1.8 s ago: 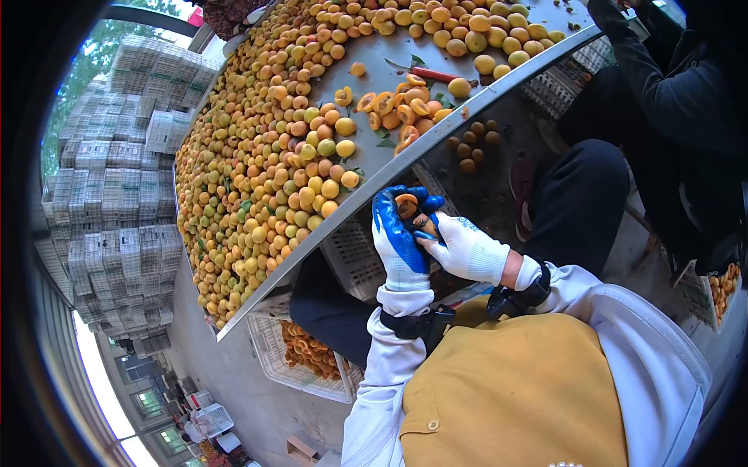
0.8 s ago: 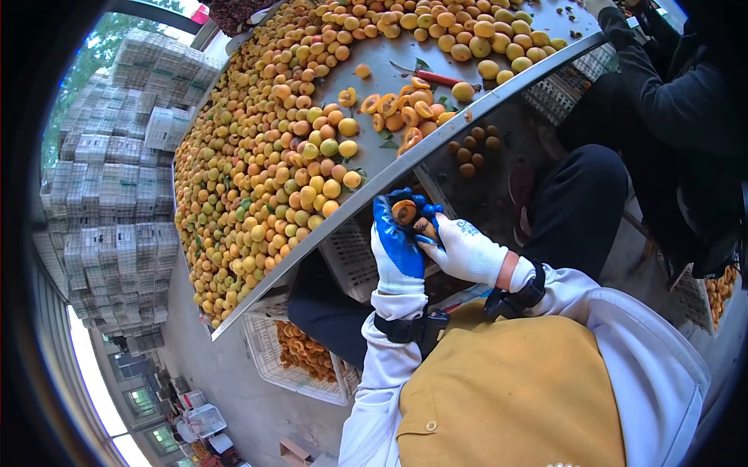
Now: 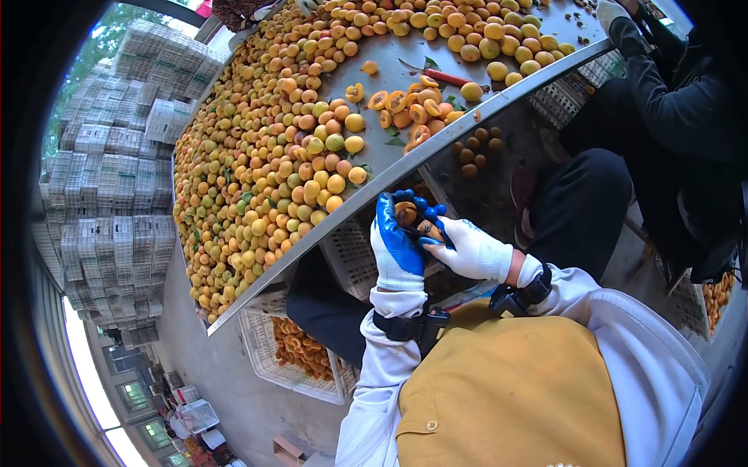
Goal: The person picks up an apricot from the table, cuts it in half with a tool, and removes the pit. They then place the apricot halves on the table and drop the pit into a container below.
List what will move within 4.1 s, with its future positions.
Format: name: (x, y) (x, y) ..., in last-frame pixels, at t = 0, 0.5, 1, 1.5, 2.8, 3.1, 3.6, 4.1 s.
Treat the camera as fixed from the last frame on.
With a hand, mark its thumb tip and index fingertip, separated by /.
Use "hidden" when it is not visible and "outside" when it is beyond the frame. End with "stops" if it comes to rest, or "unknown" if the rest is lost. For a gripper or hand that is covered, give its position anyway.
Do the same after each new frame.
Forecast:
wooden-handled loop pitting tool: (429, 230) (432, 225) (429, 228) (431, 218) (430, 221) (436, 214) (451, 196) (454, 193)
apricot half: (406, 214) (414, 209) (409, 211) (414, 200) (414, 203) (411, 202) (429, 217) (429, 212)
left hand: (380, 199)/(407, 196) (389, 196)/(413, 194) (384, 196)/(409, 195) (396, 202)/(418, 184) (398, 207)/(413, 190) (396, 204)/(407, 190) (429, 219)/(424, 200) (426, 214)/(417, 200)
right hand: (422, 247)/(421, 239) (426, 239)/(437, 224) (423, 243)/(430, 224) (426, 234)/(428, 223) (423, 237)/(426, 225) (430, 231)/(434, 215) (440, 201)/(434, 204) (439, 207)/(440, 199)

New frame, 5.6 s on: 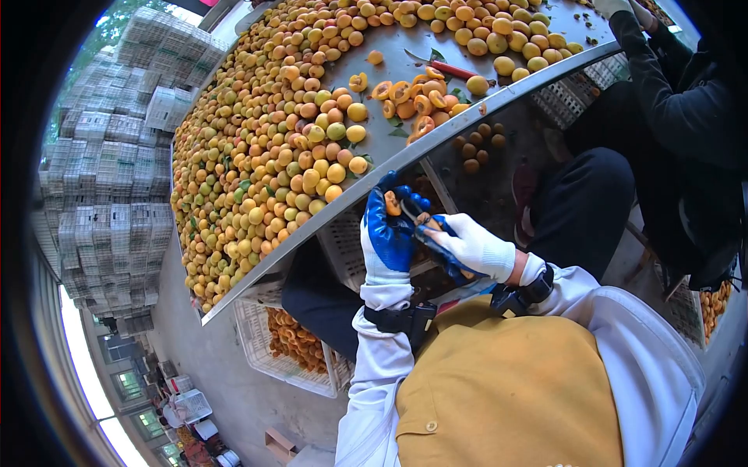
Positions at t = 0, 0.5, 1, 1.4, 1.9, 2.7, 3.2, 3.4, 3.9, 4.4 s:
wooden-handled loop pitting tool: (428, 222) (427, 226) (427, 229) (427, 228) (429, 239) (424, 236) (424, 243) (424, 235) (426, 244) (423, 234)
apricot half: (393, 203) (398, 211) (401, 214) (404, 215) (406, 226) (403, 221) (401, 224) (401, 218) (403, 219) hidden
left hand: (369, 195)/(392, 182) (367, 200)/(401, 195) (369, 198)/(404, 197) (374, 199)/(409, 200) (383, 192)/(418, 219) (370, 206)/(407, 207) (368, 199)/(404, 212) (369, 197)/(405, 207) (379, 196)/(404, 205) (254, 260)/(261, 250)
right hand: (422, 232)/(422, 246) (417, 237)/(419, 241) (417, 236)/(425, 252) (421, 227)/(423, 258) (420, 251)/(436, 257) (422, 238)/(423, 264) (418, 249)/(422, 270) (418, 243)/(418, 262) (426, 236)/(439, 267) (417, 244)/(430, 261)

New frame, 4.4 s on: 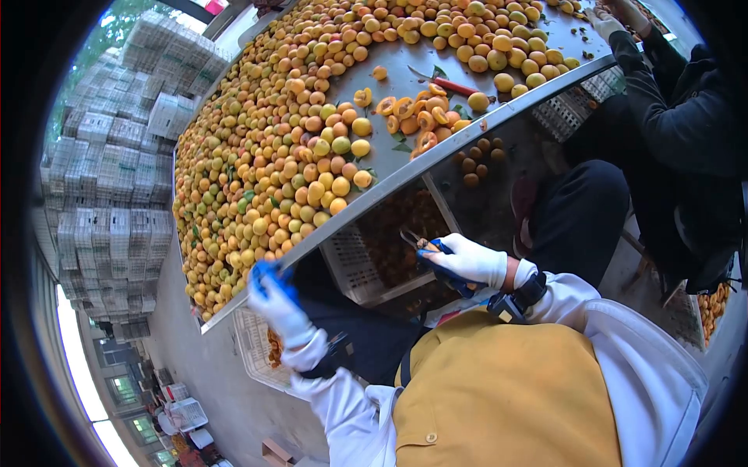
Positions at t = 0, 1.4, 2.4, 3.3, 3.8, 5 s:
wooden-handled loop pitting tool: (427, 245) (448, 204) (436, 217) (432, 234) (427, 239) (442, 233)
apricot half: (393, 124) (370, 138) (417, 194) (409, 205) (391, 199) hidden
left hand: (260, 268)/(267, 260) (361, 124)/(370, 125) (389, 171)/(425, 182) (389, 172)/(407, 199) (370, 184)/(394, 180) (436, 139)/(413, 132)
right hand: (420, 255)/(433, 272) (443, 218)/(440, 206) (430, 232)/(430, 219) (431, 243)/(434, 263) (426, 253)/(430, 264) (441, 248)/(453, 240)

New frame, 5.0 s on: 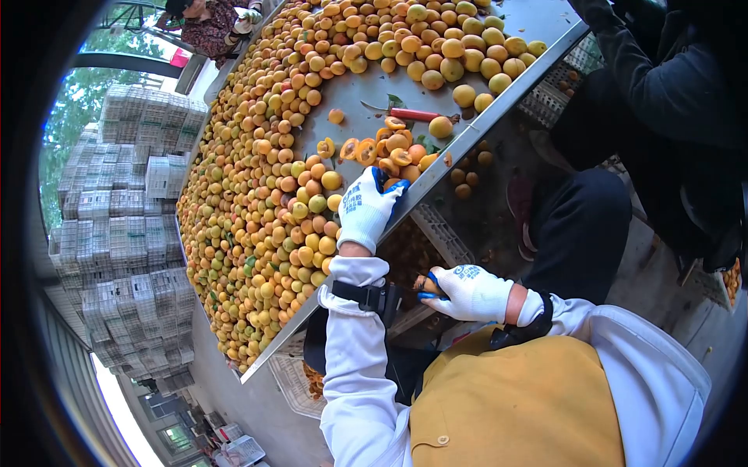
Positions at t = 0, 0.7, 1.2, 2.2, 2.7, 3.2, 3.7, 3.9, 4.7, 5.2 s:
wooden-handled loop pitting tool: (425, 285) (429, 250) (428, 251) (416, 287) (419, 287) (419, 293) (411, 309) (414, 304) (419, 279) (427, 260)
apricot half: (394, 186) (392, 255) (402, 265) (388, 281) (391, 284) (394, 288) (363, 295) (328, 312) hidden hidden
apricot half: (366, 152) (366, 152) (366, 152) (366, 152) (366, 152) (366, 152) (366, 152) (366, 152) (366, 152) (339, 186)
left hand: (403, 183)/(380, 180) (380, 256)/(384, 250) (390, 262)/(409, 250) (361, 270)/(384, 257) (358, 274)/(391, 266) (365, 269)/(391, 274) (329, 284)/(359, 271) (308, 301)/(325, 290) (348, 171)/(352, 133) (343, 186)/(339, 172)
right hand: (425, 302)/(439, 288) (417, 273)/(418, 255) (419, 270)/(418, 259) (413, 307)/(421, 291) (413, 305)/(425, 293) (413, 310)/(424, 311) (411, 316)/(427, 332) (412, 321)/(425, 316) (419, 300)/(425, 284) (421, 281)/(421, 262)

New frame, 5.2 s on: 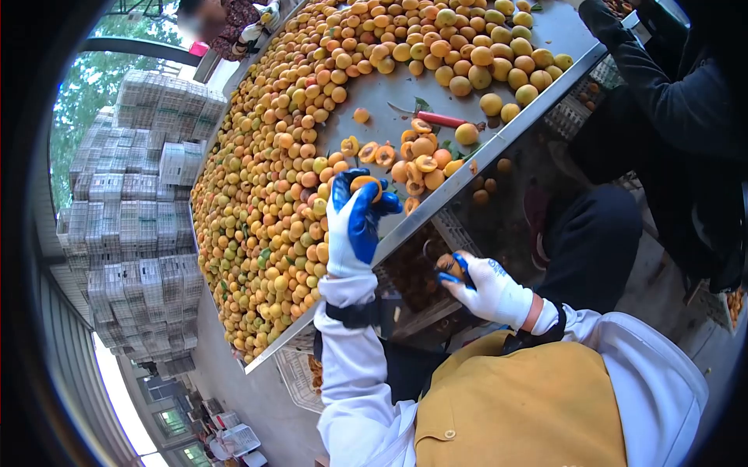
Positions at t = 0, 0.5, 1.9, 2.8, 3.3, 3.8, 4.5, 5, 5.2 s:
wooden-handled loop pitting tool: (449, 265) (432, 283) (437, 298) (436, 312) (437, 299) (436, 301) (434, 306) (432, 324) (434, 330)
apricot half: (366, 187) (409, 264) (417, 284) (421, 291) (408, 286) (418, 287) (416, 292) (424, 303) (406, 286)
left hand: (370, 187)/(366, 172) (384, 264)/(405, 248) (396, 275)/(410, 261) (402, 280)/(419, 264) (383, 282)/(402, 264) (394, 280)/(414, 262) (377, 281)/(421, 275) (379, 290)/(429, 293) (356, 290)/(402, 259)
right hand: (441, 285)/(443, 267) (426, 301)/(427, 292) (431, 314)/(437, 316) (438, 333)/(445, 324) (437, 320)/(438, 314) (431, 316)/(442, 317) (428, 313)/(439, 326) (434, 326)/(450, 344) (441, 340)/(456, 355)

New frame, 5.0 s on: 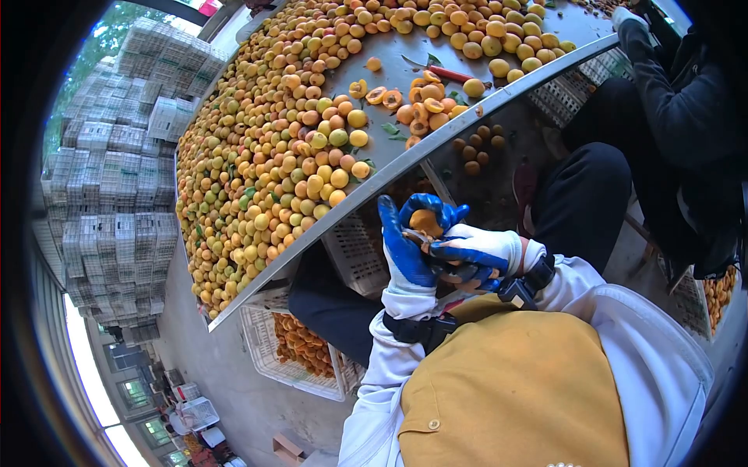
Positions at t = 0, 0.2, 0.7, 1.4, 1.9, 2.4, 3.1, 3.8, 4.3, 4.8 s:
wooden-handled loop pitting tool: (431, 245) (435, 247) (435, 218) (425, 239) (446, 206) (448, 186) (419, 209) (421, 227) (411, 246) (420, 227)
apricot half: (424, 222) (405, 207) (389, 215) hidden hidden hidden hidden hidden hidden hidden
apricot half: (376, 95) (376, 95) (376, 95) (376, 95) (375, 88) (344, 121) (395, 192) (403, 205) (393, 219) (263, 277)
left hand: (379, 201)/(432, 209) (353, 204)/(405, 177) (366, 205)/(388, 189) (270, 178)/(263, 163) (378, 91)/(365, 83) (343, 128)/(346, 110) (371, 186)/(393, 174) (380, 187)/(405, 190) (374, 198)/(392, 201) (250, 275)/(255, 263)
right hand: (434, 247)/(448, 272) (443, 258)/(457, 281) (426, 235)/(430, 230) (426, 257)/(435, 245) (443, 224)/(451, 212) (441, 203)/(439, 190) (414, 225)/(417, 222) (416, 236)/(423, 241) (411, 248)/(420, 264) (414, 243)/(425, 243)

